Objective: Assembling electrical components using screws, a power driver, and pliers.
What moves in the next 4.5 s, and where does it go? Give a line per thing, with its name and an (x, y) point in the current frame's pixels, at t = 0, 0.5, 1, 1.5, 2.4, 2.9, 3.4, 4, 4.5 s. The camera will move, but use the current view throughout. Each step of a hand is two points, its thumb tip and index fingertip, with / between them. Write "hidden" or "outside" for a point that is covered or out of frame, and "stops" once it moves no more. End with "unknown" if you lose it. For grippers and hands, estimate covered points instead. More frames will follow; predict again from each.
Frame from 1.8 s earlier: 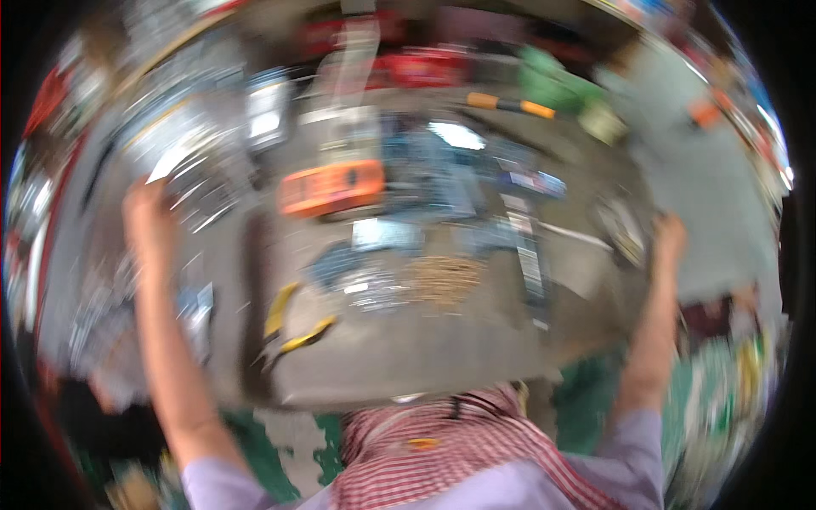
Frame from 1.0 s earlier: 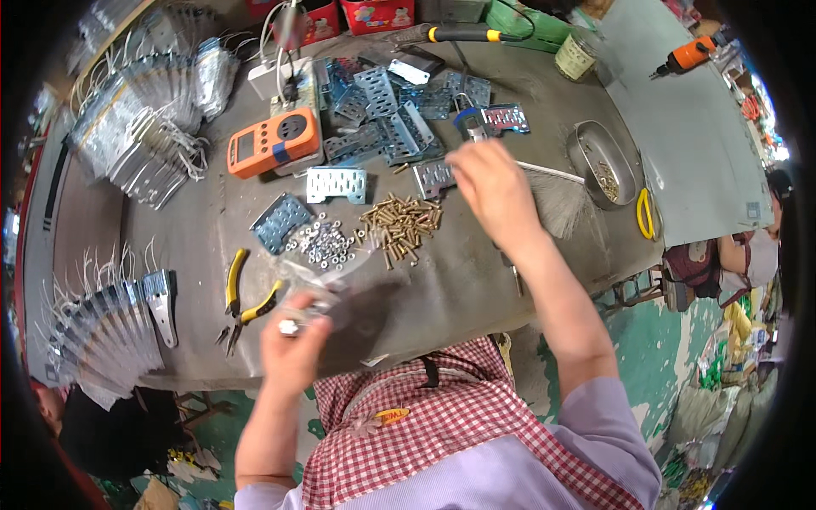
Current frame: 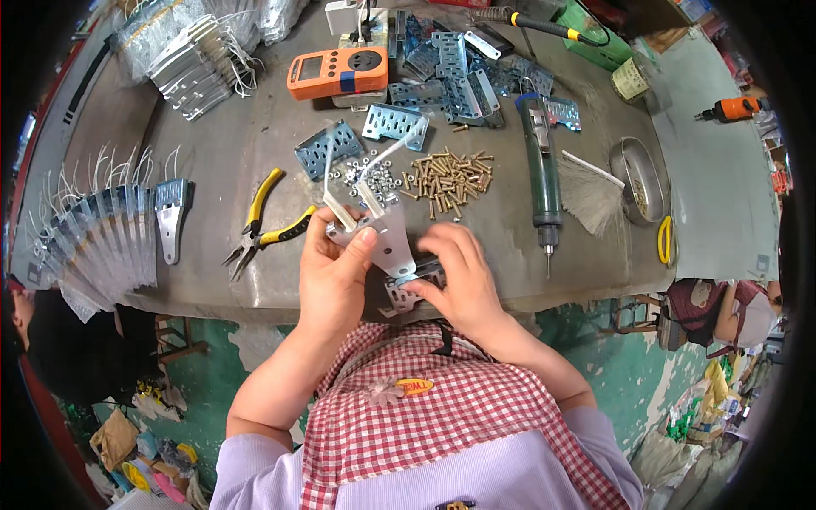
tapered metal plate with white wires: (383, 237) (411, 265) (374, 295) (367, 305) (392, 332) (345, 291) (360, 287) (374, 284) (370, 268)
perforated blue metal bracket: (413, 286) (411, 281) (362, 243) (378, 211) (412, 286) (353, 243) (357, 271) (378, 244) (368, 213)
left hand: (369, 229)/(351, 209) (404, 290)/(361, 209) (363, 272)/(388, 266) (361, 269)/(380, 259) (389, 296)/(409, 290) (320, 247)/(359, 252) (353, 280)/(366, 272) (361, 255)/(371, 244) (354, 228)/(364, 221)
right hand: (411, 283)/(426, 253) (407, 292)/(420, 233) (408, 209)/(410, 194) (389, 202)/(393, 193) (423, 279)/(431, 269) (421, 195)/(421, 188) (393, 282)/(410, 260) (462, 207)/(459, 186) (433, 250)/(430, 242)

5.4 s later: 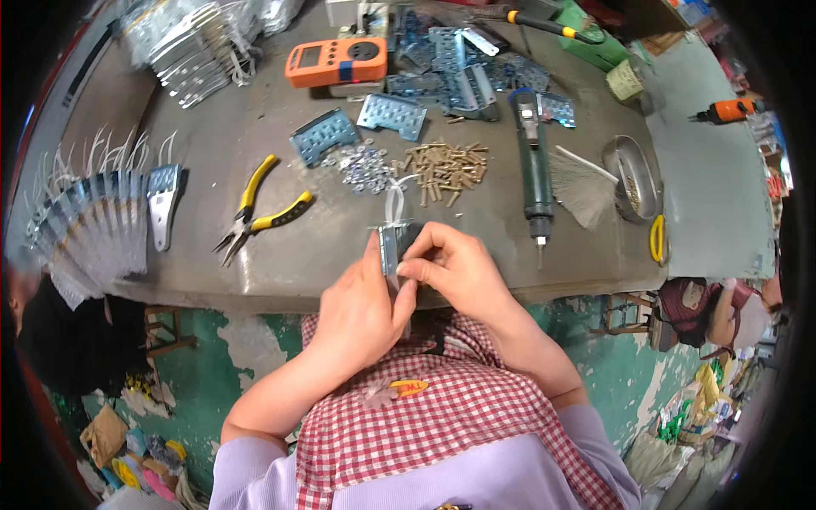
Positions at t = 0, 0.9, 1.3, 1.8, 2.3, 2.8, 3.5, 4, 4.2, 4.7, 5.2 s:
dark green electric screwdriver: (534, 166) (561, 224) (614, 212) (549, 249) (551, 255) (544, 255) (541, 252) (543, 257) (544, 258) (545, 259) (544, 251)
tapered metal plate with white wires: (393, 261) (415, 267) (410, 271) (422, 267) (420, 265) (425, 268) (422, 275) (418, 275) (419, 275) (420, 275) (410, 272)
perforated blue metal bracket: (395, 246) (414, 241) (408, 244) (424, 237) (420, 238) (426, 241) (423, 246) (418, 246) (419, 247) (419, 248) (403, 240)
left hand: (405, 283)/(370, 234) (418, 277)/(397, 220) (413, 279)/(392, 223) (423, 276)/(403, 216) (422, 278)/(401, 218) (427, 282)/(408, 220) (344, 197)/(345, 188) (407, 274)/(396, 265) (403, 273)/(392, 266) (404, 277)/(403, 264) (422, 275)/(392, 233)
right hand: (401, 267)/(412, 262) (551, 260)/(564, 231) (605, 243)/(633, 228) (604, 231)/(574, 199) (612, 243)/(588, 214) (597, 245)/(574, 213) (593, 240)/(566, 206) (598, 245)/(576, 217) unknown

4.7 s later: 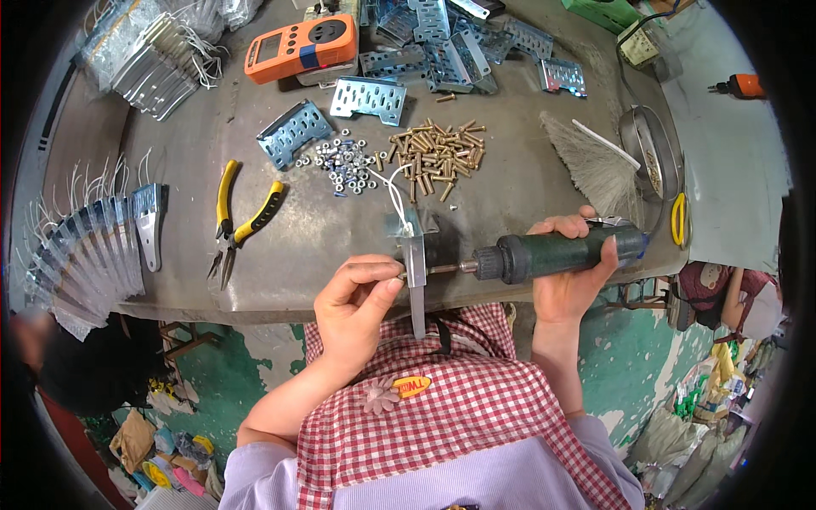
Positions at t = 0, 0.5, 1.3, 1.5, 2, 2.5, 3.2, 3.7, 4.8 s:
dark green electric screwdriver: (556, 254) (555, 244) (547, 237) (548, 236) (558, 248) (554, 249) (557, 256) (555, 254) (564, 255)
yellow-handled pliers: (232, 232) (232, 232) (232, 232) (232, 232) (232, 232) (232, 232) (232, 232) (205, 196) (397, 214)
tapered metal plate with white wires: (416, 277) (401, 278) (403, 276) (403, 273) (425, 228) (418, 231) (424, 238) (423, 237) (414, 232)
perforated blue metal bracket: (413, 246) (391, 243) (396, 243) (400, 240) (423, 269) (415, 269) (426, 280) stops
left hand: (394, 285)/(392, 272) (413, 284)/(380, 234) (416, 290)/(397, 255) (417, 308)/(400, 259) (375, 200)/(382, 181) (390, 261)/(396, 247) (308, 232)/(287, 194) (218, 208)/(209, 204) (485, 259)/(446, 202)
right hand: (616, 242)/(593, 211) (611, 233)/(587, 200) (604, 229)/(584, 196) (607, 230)/(586, 196) (618, 245)/(595, 206) (614, 240)/(590, 205) (614, 249)/(590, 212) (613, 244)/(589, 208) (623, 254)/(607, 216)

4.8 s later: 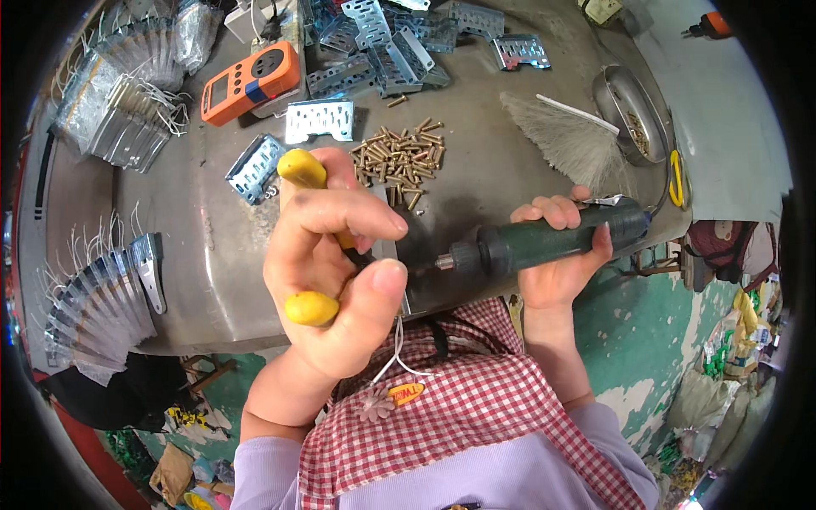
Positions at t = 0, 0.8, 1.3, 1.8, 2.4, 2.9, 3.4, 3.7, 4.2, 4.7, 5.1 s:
dark green electric screwdriver: (546, 241) (546, 238) (538, 256) (543, 262) (532, 256) (532, 251) (592, 189) (613, 108) (589, 133) stops
yellow-handled pliers: (325, 242) (308, 271) (328, 267) (331, 270) (318, 260) (314, 262) (221, 269) stops
tapered metal plate with white wires: (385, 242) (411, 242) (383, 247) (386, 248) (377, 247) (369, 256) (356, 254) (360, 260) (142, 272) (144, 285) (144, 285)
perforated blue metal bracket: (405, 291) (430, 283) (388, 287) (391, 289) (381, 290) (376, 298) (351, 299) (373, 281) (138, 253) (140, 261) (140, 261)
perforated blue metal bracket: (319, 121) (319, 121) (319, 121) (319, 121) (319, 121) (319, 121) (319, 121) (319, 121) (319, 121) (342, 153) (381, 298)
left hand: (403, 280)/(369, 222) (387, 283)/(380, 241) (347, 270)/(342, 250) (338, 273)/(335, 256) (313, 263)/(316, 239) (312, 276)/(320, 228) (334, 265)/(387, 242) (328, 257)/(342, 215) (165, 279)/(138, 280) (126, 148)/(99, 129) (118, 123)/(114, 112)
right hand: (611, 229)/(587, 191) (616, 222)/(588, 181) (593, 240)/(569, 205) (595, 248)/(572, 211) (582, 240)/(559, 211) (578, 230)/(552, 205) (614, 163)/(585, 142) (601, 107)/(629, 79) (364, 108)/(355, 82) (384, 168)/(366, 134) (423, 306)/(389, 272)

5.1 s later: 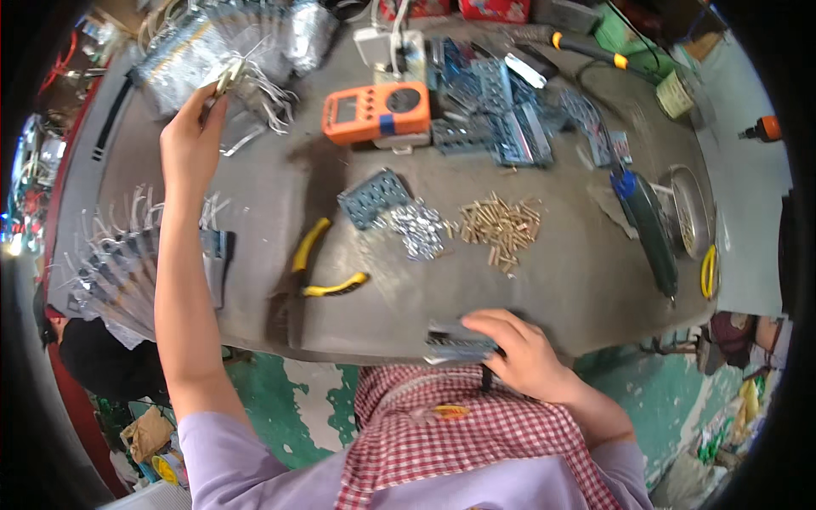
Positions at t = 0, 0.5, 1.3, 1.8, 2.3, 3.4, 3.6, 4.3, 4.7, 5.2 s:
dark green electric screwdriver: (648, 229) (648, 229) (648, 229) (648, 229) (648, 229) (648, 229) (648, 229) (652, 289) (601, 304) (600, 311)
tapered metal plate with white wires: (227, 79) (461, 340) (423, 318) (428, 335) (422, 337) (441, 313) (454, 313) (456, 333) (467, 332) (471, 333)
perforated blue metal bracket: (459, 342) (463, 326) (421, 270) (426, 320) (426, 291) (449, 296) (460, 302) (452, 300) (471, 302) (476, 304)
left hand: (230, 103)/(225, 90) (445, 326)/(429, 273) (404, 279)/(448, 290) (422, 337)/(438, 331) (408, 307)/(433, 299) (451, 330)/(435, 291) (452, 326)/(442, 291) (460, 334)/(436, 278) (476, 337)/(457, 280) (481, 340)/(465, 285)
right hand: (489, 354)/(472, 321) (474, 348)/(488, 285) (489, 294)/(491, 283) (462, 331)/(481, 319) (529, 262)/(524, 254) (467, 335)/(470, 327) (462, 325)/(471, 315) (644, 297)/(650, 257) (656, 293)/(638, 264) (653, 308)/(640, 276)

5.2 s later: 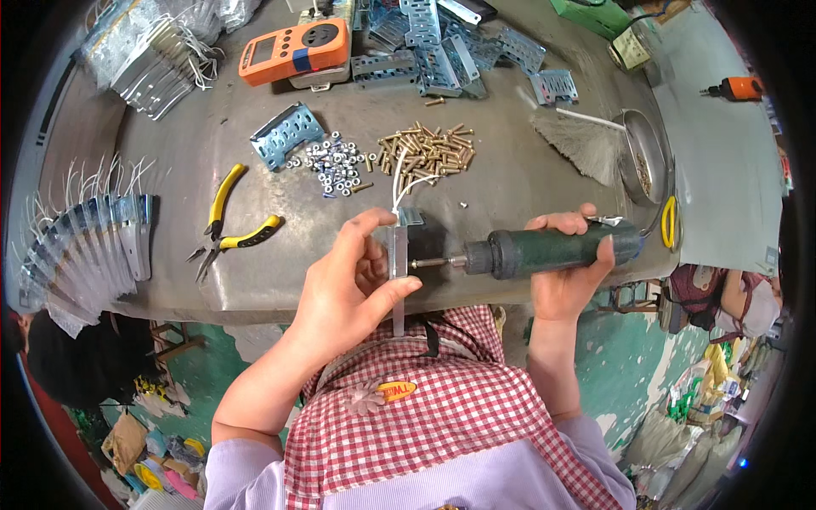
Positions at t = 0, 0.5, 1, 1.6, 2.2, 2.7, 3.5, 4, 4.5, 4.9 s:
dark green electric screwdriver: (551, 249) (543, 245) (538, 246) (538, 249) (534, 251) (538, 240) (543, 249) (535, 248) stops
yellow-handled pliers: (222, 235) (222, 235) (222, 235) (222, 235) (222, 235) (222, 235) (222, 235) (222, 235) (222, 235) (234, 214)
tapered metal plate with white wires: (398, 274) (406, 268) (410, 268) (403, 272) (395, 273) (390, 272) (403, 234) (395, 238) stops
perforated blue metal bracket: (400, 240) (410, 237) (411, 235) (403, 237) (393, 239) (383, 237) (412, 273) (403, 275) stops
perforated blue metal bracket: (286, 134) (286, 134) (285, 120) stops
left hand: (411, 283)/(387, 219) (415, 293)/(394, 213) (294, 171)/(293, 162) (382, 274)/(382, 259) (396, 281)/(375, 245) (389, 280)/(372, 241) (305, 184)/(299, 170) (367, 265)/(362, 244) (378, 267)/(361, 240) (255, 246)/(240, 221)
right hand: (613, 246)/(595, 211) (597, 237)/(576, 201) (595, 237)/(573, 199) (600, 239)/(580, 210) (598, 237)/(574, 205) (588, 231)/(572, 204) (601, 243)/(583, 209) (597, 239)/(576, 206) (596, 242)/(575, 214) (593, 236)/(570, 206)

